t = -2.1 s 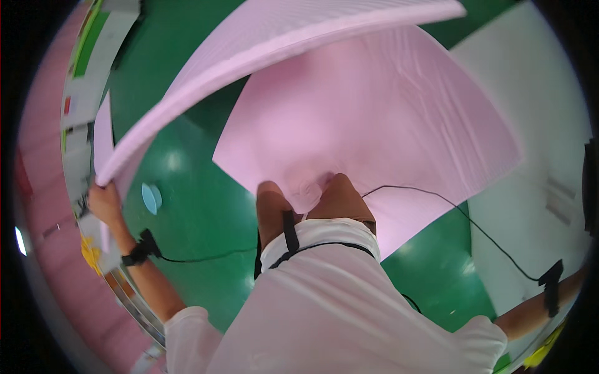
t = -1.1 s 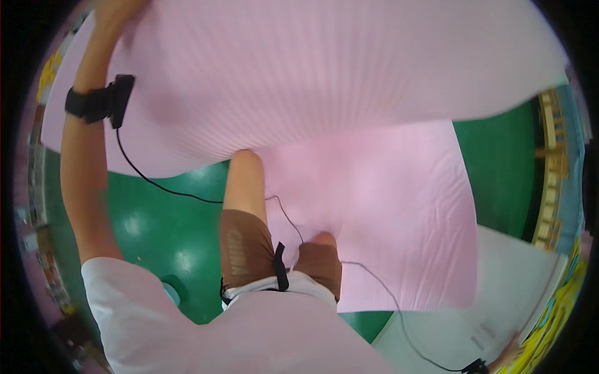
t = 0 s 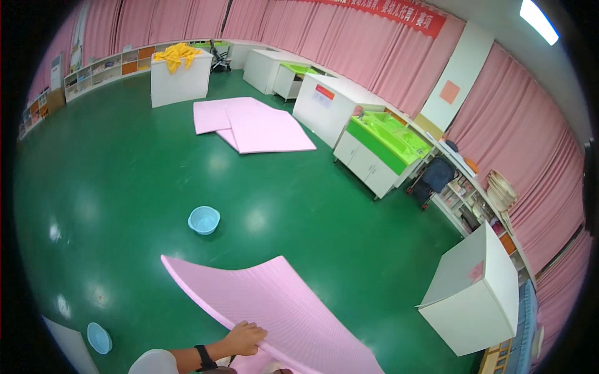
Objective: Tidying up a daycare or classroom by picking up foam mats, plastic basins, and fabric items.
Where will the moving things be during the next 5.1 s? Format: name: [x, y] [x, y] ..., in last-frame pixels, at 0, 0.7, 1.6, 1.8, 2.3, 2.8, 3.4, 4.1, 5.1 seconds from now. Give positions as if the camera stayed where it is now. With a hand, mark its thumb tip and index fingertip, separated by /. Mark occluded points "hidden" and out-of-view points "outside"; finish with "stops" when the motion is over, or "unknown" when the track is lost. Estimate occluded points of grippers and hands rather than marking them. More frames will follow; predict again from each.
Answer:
pink ribbed foam mat: [276, 313] [287, 293] [328, 198] [329, 190] [324, 155] [307, 123] [289, 99] [259, 81] [255, 98]
left hand: [255, 343]/[262, 336] [230, 304]/[226, 290] [233, 176]/[220, 169] [241, 166]/[229, 161] [251, 129]/[242, 126] [246, 102]/[241, 100] [237, 87]/[233, 87] [223, 71]/[220, 73] [227, 99]/[226, 100]
right hand: outside [417, 309]/[417, 297] [398, 122]/[403, 121] [386, 113]/[387, 112] [358, 79]/[357, 77] [322, 54]/[321, 50] [293, 46]/[293, 45] [263, 37]/[262, 33] [208, 123]/[206, 126]

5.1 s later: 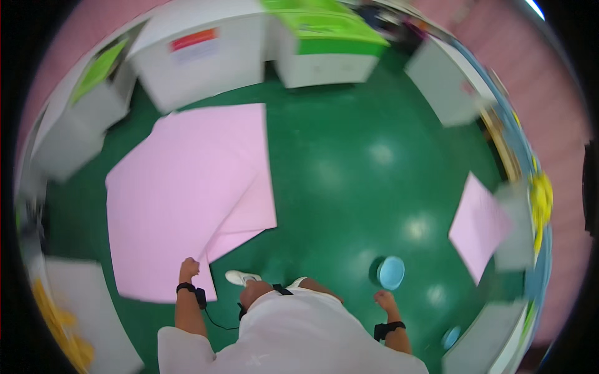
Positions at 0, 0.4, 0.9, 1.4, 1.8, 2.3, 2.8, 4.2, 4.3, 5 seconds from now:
pink wrinkled foam mat: [479, 226] [479, 226] [479, 226] [479, 226] [479, 226] [479, 226] [479, 226] [511, 223] [510, 224] [537, 259]
left hand: [206, 260]/[205, 262] [282, 188]/[279, 189] [394, 168]/[390, 166] [448, 173]/[445, 172] [464, 165]/[463, 165] [487, 183]/[485, 181] [471, 204]/[469, 202] [512, 195]/[512, 201] [509, 197]/[509, 203] [528, 250]/[529, 254]
right hand: [379, 294]/[379, 295] [385, 311]/[383, 312] [411, 280]/[407, 281] [447, 253]/[443, 256] [473, 241]/[470, 243] [472, 231]/[469, 232] [456, 234]/[452, 240] [523, 199]/[517, 201] [524, 198]/[517, 200] [555, 217]/[549, 222]

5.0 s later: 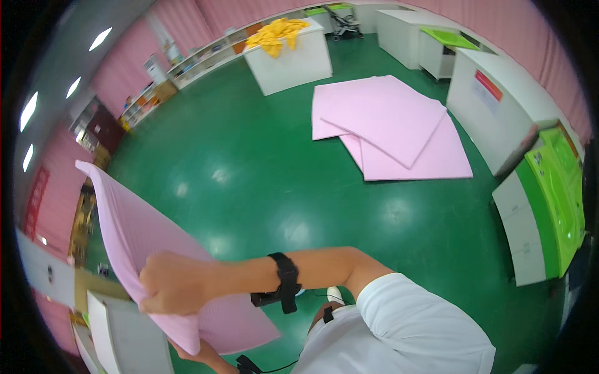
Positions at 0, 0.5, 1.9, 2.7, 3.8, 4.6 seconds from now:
pink wrinkled foam mat: [164, 257] [238, 88] [371, 115] stops
left hand: [184, 332]/[177, 329] [239, 118]/[229, 108] [352, 133]/[356, 136] [463, 174]/[462, 175] [507, 272]/[505, 269] [535, 305]/[533, 306]
right hand: [151, 307]/[170, 292] [282, 62]/[299, 72] [375, 227]/[371, 228] [412, 257]/[408, 259] [453, 368]/[451, 365] outside

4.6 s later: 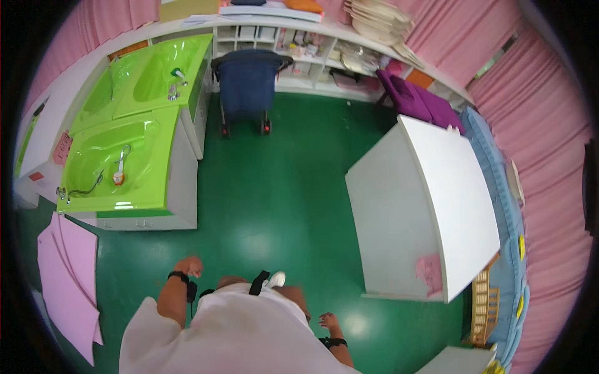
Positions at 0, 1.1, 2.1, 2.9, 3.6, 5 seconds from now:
navy blue stroller: [247, 86] [250, 79] [249, 105] [246, 174] [229, 275] outside
left hand: [199, 263]/[198, 267] [234, 211]/[235, 213] [357, 246]/[355, 247] [376, 314]/[376, 313] outside outside
right hand: [319, 315]/[317, 313] [270, 64]/[269, 54] [246, 83]/[257, 89] [224, 193]/[237, 195] [188, 332]/[198, 329] unknown

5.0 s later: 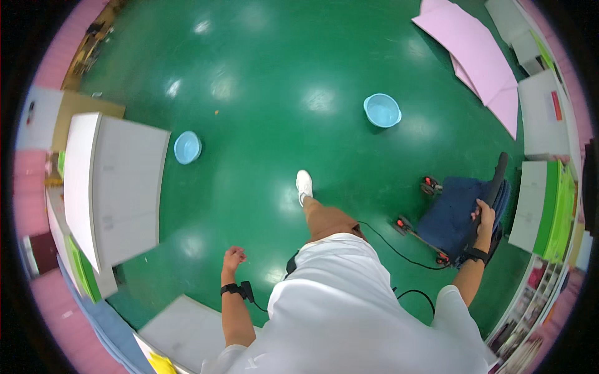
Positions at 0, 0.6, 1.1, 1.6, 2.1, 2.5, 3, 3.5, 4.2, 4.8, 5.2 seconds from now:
navy blue stroller: [461, 217] [414, 141] [447, 104] [503, 94] [485, 85] [462, 41] outside outside outside outside outside
left hand: [240, 247]/[243, 247] [193, 163]/[196, 165] [218, 71]/[220, 74] [339, 2]/[337, 6] outside outside outside outside outside outside outside
right hand: [479, 197]/[479, 206] [432, 136]/[431, 143] [447, 130]/[447, 136] [505, 98]/[505, 100] [508, 90]/[502, 91] [492, 48]/[485, 47] outside outside outside outside outside

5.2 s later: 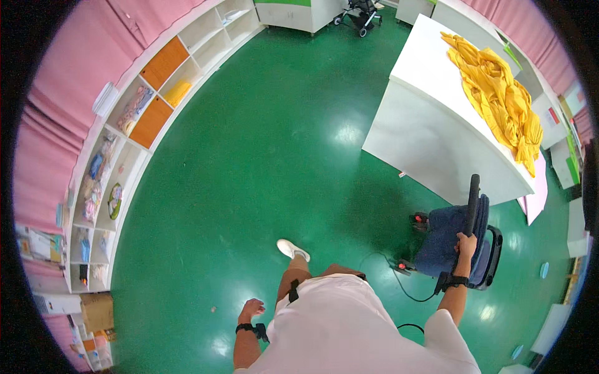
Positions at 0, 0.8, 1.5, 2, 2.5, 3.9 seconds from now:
navy blue stroller: [454, 243] [374, 180] [300, 101] [286, 55] [275, 26] [281, 9]
left hand: [261, 302]/[262, 301] [202, 152]/[203, 154] [195, 102]/[194, 104] [212, 63]/[212, 65] [220, 43]/[220, 45] [243, 18]/[246, 20]
right hand: [461, 232]/[462, 235] [379, 183]/[385, 194] [320, 87]/[316, 91] [306, 42]/[302, 46] [280, 21]/[280, 25] [254, 29]/[261, 27]

